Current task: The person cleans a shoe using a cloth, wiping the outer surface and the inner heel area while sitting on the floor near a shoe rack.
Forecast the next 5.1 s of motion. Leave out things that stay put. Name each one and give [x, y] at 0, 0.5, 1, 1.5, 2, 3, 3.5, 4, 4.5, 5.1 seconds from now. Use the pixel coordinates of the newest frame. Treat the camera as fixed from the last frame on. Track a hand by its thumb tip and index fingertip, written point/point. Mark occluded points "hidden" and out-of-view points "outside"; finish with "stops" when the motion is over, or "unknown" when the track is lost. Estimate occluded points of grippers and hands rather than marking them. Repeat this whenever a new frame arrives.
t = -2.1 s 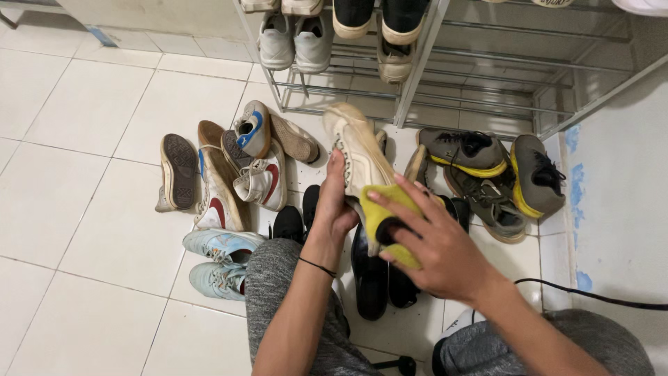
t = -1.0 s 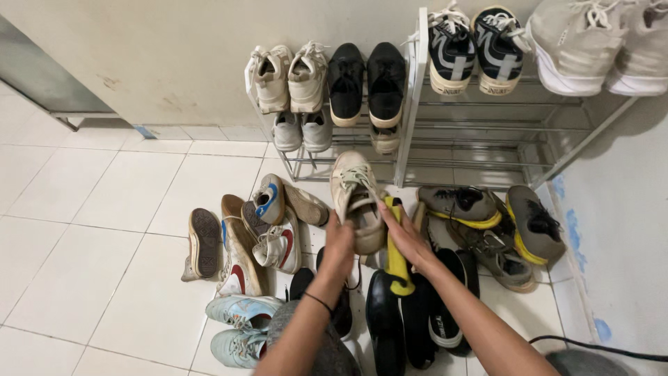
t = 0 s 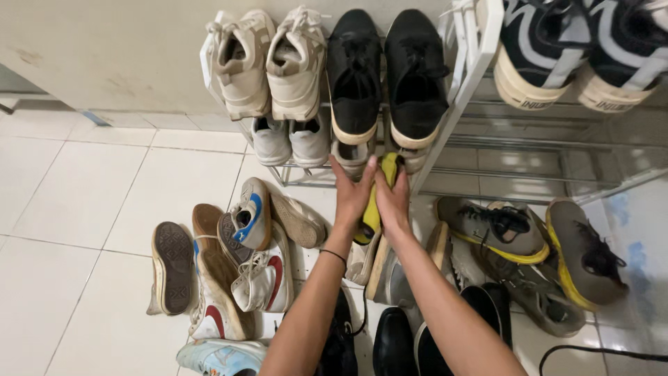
cream lace-up sneaker: [353, 157] [357, 114] [333, 98] stops
yellow cleaning cloth: [376, 201] [428, 216] [474, 201] [429, 240] [412, 320] [418, 265] [458, 239] [493, 195] [426, 183] [424, 179]
black leather loafer: [395, 345] [395, 345] [395, 345] [395, 345] [395, 345] [368, 220] [387, 181] [402, 192] [403, 196] [391, 193]
left hand: [373, 163]/[330, 155] [369, 117]/[332, 107] [334, 205]/[330, 196] [381, 173]/[374, 159] [375, 183]/[373, 174] [379, 193]/[356, 176] [393, 196]/[362, 160] [384, 191]/[378, 155] [390, 204]/[381, 153] [373, 195]/[373, 157]
right hand: [379, 166]/[387, 160] [456, 190]/[434, 185] [494, 175]/[496, 161] [414, 203]/[419, 203] [391, 296]/[404, 291] [392, 232]/[396, 218] [418, 198]/[426, 181] [512, 162]/[501, 144] [421, 227]/[444, 173] [440, 206]/[437, 161]

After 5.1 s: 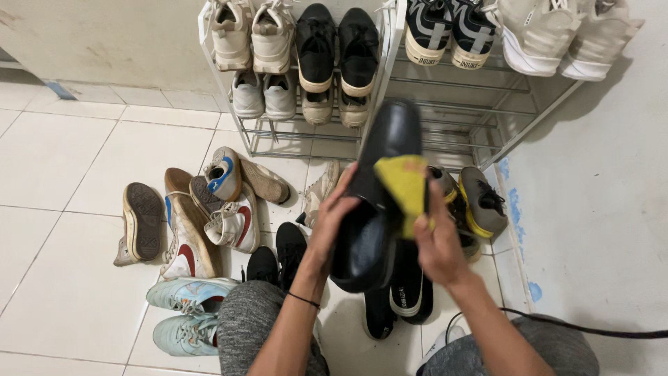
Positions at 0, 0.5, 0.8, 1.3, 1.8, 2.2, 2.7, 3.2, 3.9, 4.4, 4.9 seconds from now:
yellow cleaning cloth: [405, 188] [400, 180] [396, 189] [419, 175] [390, 206] [413, 174] [395, 199] [428, 161] [426, 174] [383, 214] [404, 197]
black leather loafer: [378, 196] [377, 206] [380, 209] [391, 214] [380, 202] [387, 208] [386, 205] [395, 218] [385, 215] [371, 213] [388, 204]
left hand: [355, 203]/[355, 167] [349, 211]/[365, 178] [352, 206]/[362, 171] [365, 219]/[377, 182] [349, 206]/[360, 172] [368, 222]/[370, 177] [371, 224]/[361, 168] [383, 236]/[380, 181] [359, 213]/[375, 182] [348, 222]/[344, 193] [380, 224]/[363, 169]
right hand: [420, 213]/[416, 172] [406, 214]/[403, 170] [406, 224]/[410, 175] [427, 195]/[430, 154] [379, 243]/[375, 208] [416, 202]/[425, 156] [408, 221]/[417, 174] [428, 187]/[424, 157] [415, 201]/[432, 156] [376, 249]/[374, 208] [413, 224]/[427, 169]

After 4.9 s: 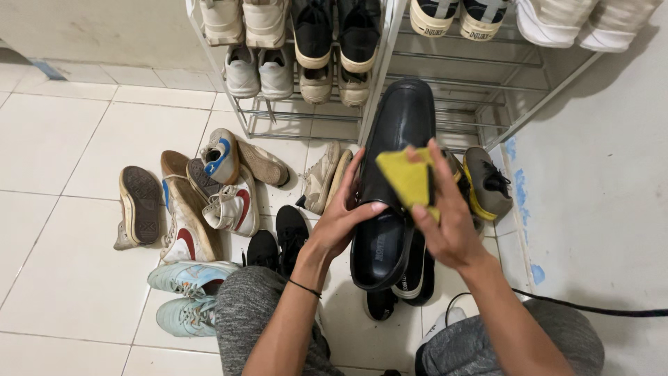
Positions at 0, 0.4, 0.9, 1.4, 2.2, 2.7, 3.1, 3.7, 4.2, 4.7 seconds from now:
yellow cleaning cloth: [408, 178] [406, 170] [398, 186] [387, 196] [383, 192] [383, 185] [402, 163] [395, 191] [393, 187] [418, 151]
black leather loafer: [390, 185] [392, 192] [393, 196] [391, 201] [389, 203] [390, 197] [395, 202] [393, 188] [393, 196] [398, 201]
left hand: [382, 206]/[365, 148] [396, 218]/[367, 148] [401, 223]/[359, 150] [390, 228]/[355, 161] [392, 223]/[360, 164] [392, 225]/[352, 160] [397, 233]/[364, 160] [382, 227]/[350, 145] [384, 231]/[369, 162] [393, 237]/[369, 155]
right hand: [417, 206]/[433, 147] [415, 190]/[429, 143] [403, 206]/[398, 171] [385, 219]/[371, 190] [383, 216]/[375, 184] [388, 207]/[382, 170] [401, 185]/[399, 152] [408, 212]/[395, 168] [396, 213]/[387, 175] [410, 180]/[413, 147]

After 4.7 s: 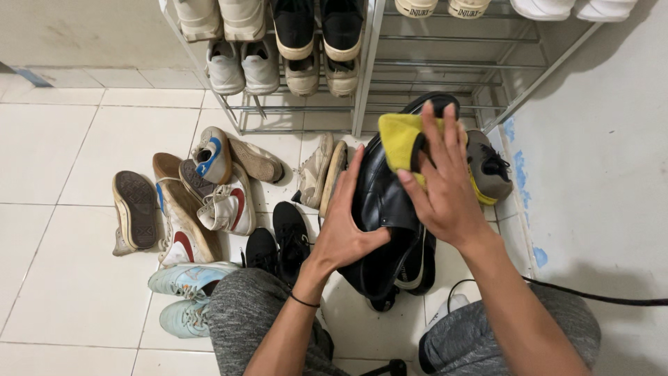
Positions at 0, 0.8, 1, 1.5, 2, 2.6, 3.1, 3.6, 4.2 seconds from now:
yellow cleaning cloth: [409, 141] [388, 176] [411, 134] [390, 162] [406, 144] [417, 143] [419, 142] [406, 156] [380, 182]
black leather loafer: [391, 194] [380, 188] [389, 200] [386, 203] [387, 207] [391, 210] [392, 211] [391, 214] [386, 204]
left hand: [387, 232]/[359, 147] [367, 225]/[343, 141] [380, 235]/[361, 150] [379, 237]/[357, 159] [388, 236]/[344, 149] [390, 241]/[351, 154] [390, 243]/[353, 154] [390, 246]/[353, 157] [385, 236]/[339, 151]
right hand: [403, 172]/[405, 137] [394, 201]/[382, 169] [412, 163]/[408, 129] [382, 190]/[378, 144] [395, 171]/[403, 162] [404, 160]/[408, 147] [406, 157]/[411, 136] [388, 175]/[393, 154] [365, 214]/[354, 185]

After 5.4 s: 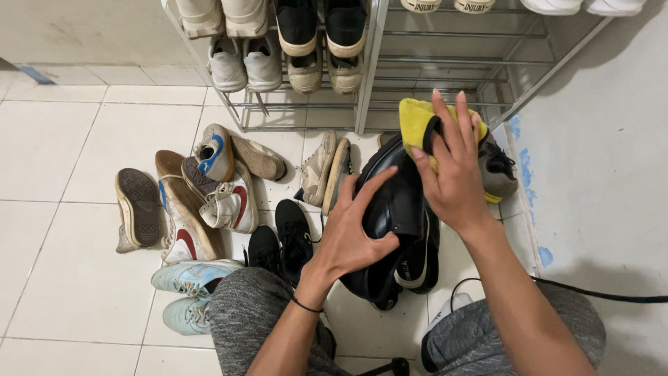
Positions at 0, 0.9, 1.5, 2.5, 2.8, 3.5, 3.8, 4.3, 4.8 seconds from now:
yellow cleaning cloth: [428, 125] [455, 118] [401, 164] [384, 188] [419, 144] [394, 167] [383, 186] [376, 188] [384, 182]
black leather loafer: [395, 204] [402, 202] [375, 181] [364, 177] [383, 188] [381, 191] [376, 187] [374, 190] [385, 203]
left hand: [390, 239]/[390, 170] [387, 242]/[393, 194] [362, 224]/[353, 172] [350, 218]/[342, 167] [364, 230]/[360, 177] [370, 228]/[361, 180] [364, 226]/[353, 175] [374, 219]/[349, 163] [394, 229]/[339, 147]
right hand: [415, 149]/[418, 127] [446, 144]/[450, 106] [408, 191]/[414, 138] [392, 215]/[380, 165] [422, 168]/[431, 115] [402, 190]/[392, 148] [392, 209]/[374, 177] [378, 215]/[366, 185] [373, 215]/[377, 201]

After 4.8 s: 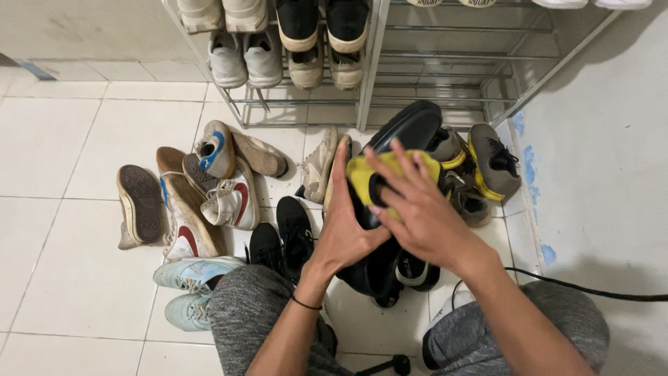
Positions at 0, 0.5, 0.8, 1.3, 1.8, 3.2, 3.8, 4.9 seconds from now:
yellow cleaning cloth: [384, 178] [384, 177] [388, 169] [393, 175] [392, 171] [435, 142] [468, 148] [441, 148]
black leather loafer: [384, 198] [385, 200] [388, 201] [390, 201] [392, 203] [397, 215] [409, 206] [397, 220]
left hand: [394, 224]/[338, 143] [394, 224]/[341, 145] [394, 229]/[341, 148] [392, 231]/[350, 148] [397, 231]/[354, 149] [391, 247]/[369, 159] [388, 247]/[371, 159] [388, 253]/[358, 159]
right hand: [372, 211]/[376, 197] [374, 206]/[369, 185] [375, 199]/[375, 182] [370, 205]/[375, 195] [373, 208]/[375, 197] [398, 162]/[409, 148] [488, 113]/[467, 121] [402, 161]/[413, 150]

